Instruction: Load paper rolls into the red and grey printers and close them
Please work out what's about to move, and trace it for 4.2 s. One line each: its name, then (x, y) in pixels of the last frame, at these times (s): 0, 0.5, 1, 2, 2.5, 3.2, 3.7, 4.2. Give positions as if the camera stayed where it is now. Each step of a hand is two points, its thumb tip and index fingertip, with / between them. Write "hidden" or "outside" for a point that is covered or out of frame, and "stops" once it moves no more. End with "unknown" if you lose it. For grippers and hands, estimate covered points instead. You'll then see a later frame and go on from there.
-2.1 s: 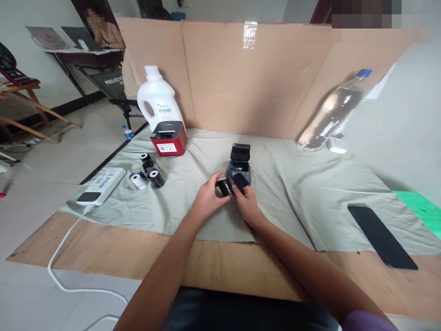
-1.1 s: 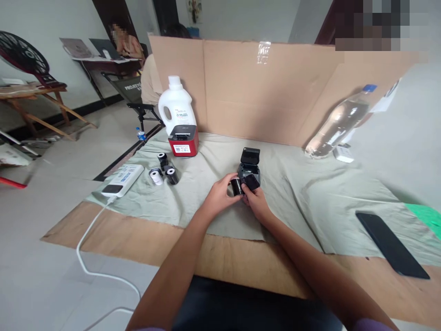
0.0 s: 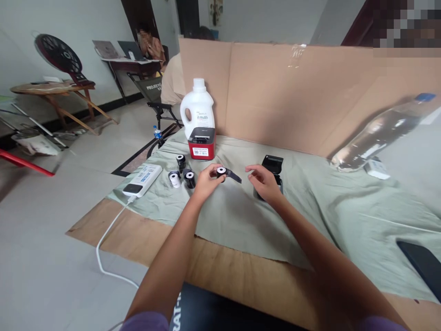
grey portable printer: (273, 177) (273, 177) (273, 177) (273, 177) (273, 177) (273, 187) stops
black paper roll: (222, 173) (220, 173) (242, 173) (274, 172) (272, 175) (275, 177) (276, 179) hidden
left hand: (226, 175)/(224, 167) (223, 178)/(218, 162) (242, 172)/(237, 171) (259, 152)/(270, 171) (266, 163)/(267, 167) (271, 177)/(272, 176) (271, 179)/(272, 179) (272, 181)/(273, 182)
right hand: (249, 176)/(246, 171) (224, 178)/(216, 174) (249, 179)/(248, 177) (278, 178)/(275, 170) (275, 179)/(274, 174) (285, 166)/(282, 158) (282, 175)/(280, 172) (281, 177)/(277, 171)

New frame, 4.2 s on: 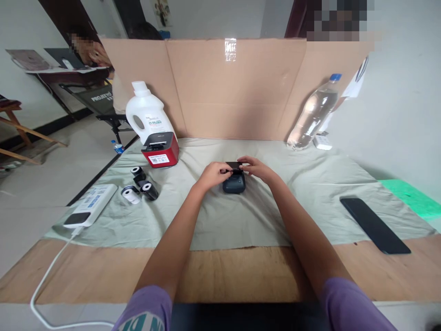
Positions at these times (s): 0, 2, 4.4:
grey portable printer: (234, 180) (240, 173) (294, 156)
red and black printer: (160, 150) (160, 150) (236, 170)
left hand: (231, 173)/(233, 174) (230, 167)/(231, 168) (224, 175)/(223, 166)
right hand: (239, 167)/(237, 162) (235, 184)/(245, 169) (234, 189)/(252, 160)

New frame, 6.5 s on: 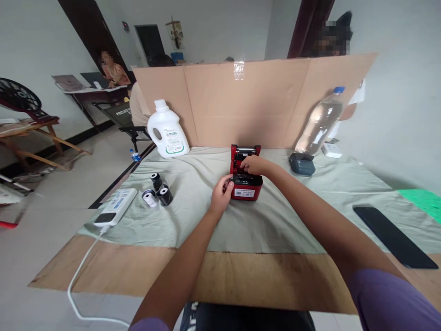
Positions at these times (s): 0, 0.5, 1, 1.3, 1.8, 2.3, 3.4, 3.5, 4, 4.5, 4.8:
red and black printer: (246, 181) (243, 182) (239, 177) (235, 178) (233, 178) (235, 178) (246, 179) stops
black paper roll with crumpled tail: (241, 165) (242, 166) (177, 160) (175, 173) stops
black paper roll: (165, 195) (165, 195) (165, 195) (165, 195) (165, 195) (166, 197) (206, 186) (212, 179) (222, 180) (229, 183) (228, 190)
left hand: (232, 182)/(233, 177) (232, 182)/(234, 177) (233, 182)/(233, 176) (232, 182)/(233, 174) (239, 188)/(234, 175) (241, 189)/(235, 175) unknown
right hand: (248, 171)/(241, 173) (244, 168)/(243, 166) (184, 161)/(186, 155) (181, 172)/(182, 166) (173, 185)/(158, 185) (161, 198)/(160, 192) (204, 178)/(205, 184) (214, 177)/(213, 179) (227, 179)/(227, 178) (228, 186)/(233, 186) (228, 186)/(236, 189)

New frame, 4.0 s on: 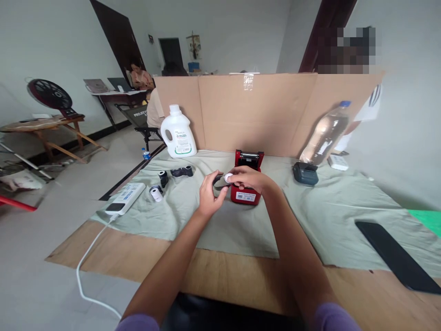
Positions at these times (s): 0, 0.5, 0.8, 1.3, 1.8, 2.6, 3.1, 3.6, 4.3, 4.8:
black paper roll: (223, 181) (230, 185) (229, 192) (230, 180) (250, 173) (247, 183) hidden hidden hidden hidden
left hand: (226, 188)/(219, 172) (227, 188)/(233, 178) (234, 192)/(235, 179) (227, 182)/(224, 177) (241, 198)/(240, 185) (240, 194)/(248, 189) (240, 180)/(247, 177) (240, 170)/(238, 161) (236, 175)/(235, 162) (235, 175)/(238, 164)
right hand: (228, 180)/(228, 180) (229, 187)/(233, 188) (229, 187)/(236, 190) (232, 186)/(227, 183) (252, 173)/(247, 169) (255, 163)/(258, 164) (260, 172)/(260, 164) (262, 175)/(258, 167) stops

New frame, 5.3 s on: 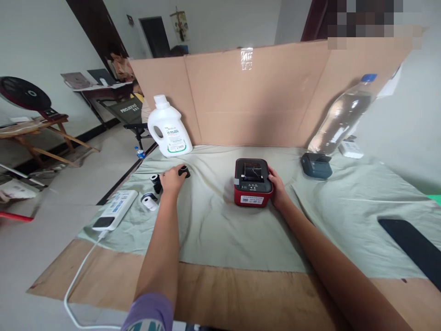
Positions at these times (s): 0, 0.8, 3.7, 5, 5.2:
grey portable printer: (316, 165) (316, 165) (316, 165) (257, 194) (257, 194)
red and black printer: (252, 183) (252, 184) (178, 157) stops
black paper roll with crumpled tail: (183, 171) (188, 178) (177, 187) stops
left hand: (185, 173)/(183, 166) (188, 174)/(181, 182) (166, 147)/(162, 142) (240, 204)/(248, 193) (240, 205)/(249, 195)
right hand: (267, 175)/(263, 165) (268, 175)/(264, 165) (200, 165)/(205, 152) (248, 207)/(269, 195) (248, 208)/(268, 196)

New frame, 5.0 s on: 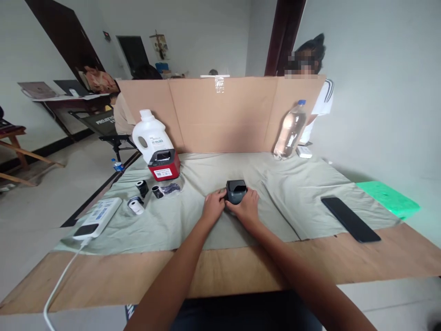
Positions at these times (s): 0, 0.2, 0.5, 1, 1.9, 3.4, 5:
black paper roll: hidden hidden hidden hidden hidden (236, 179) (210, 190)
left hand: (222, 199)/(229, 190) (222, 200)/(229, 191) (222, 199)/(229, 191) (222, 199)/(230, 191) (223, 194)/(227, 185) (233, 187)/(235, 184) (213, 198)/(208, 184)
right hand: (228, 200)/(245, 188) (228, 200)/(244, 189) (228, 201)/(244, 189) (228, 200)/(244, 190) (229, 200)/(244, 189) (229, 201)/(243, 190) (221, 187)/(220, 190)

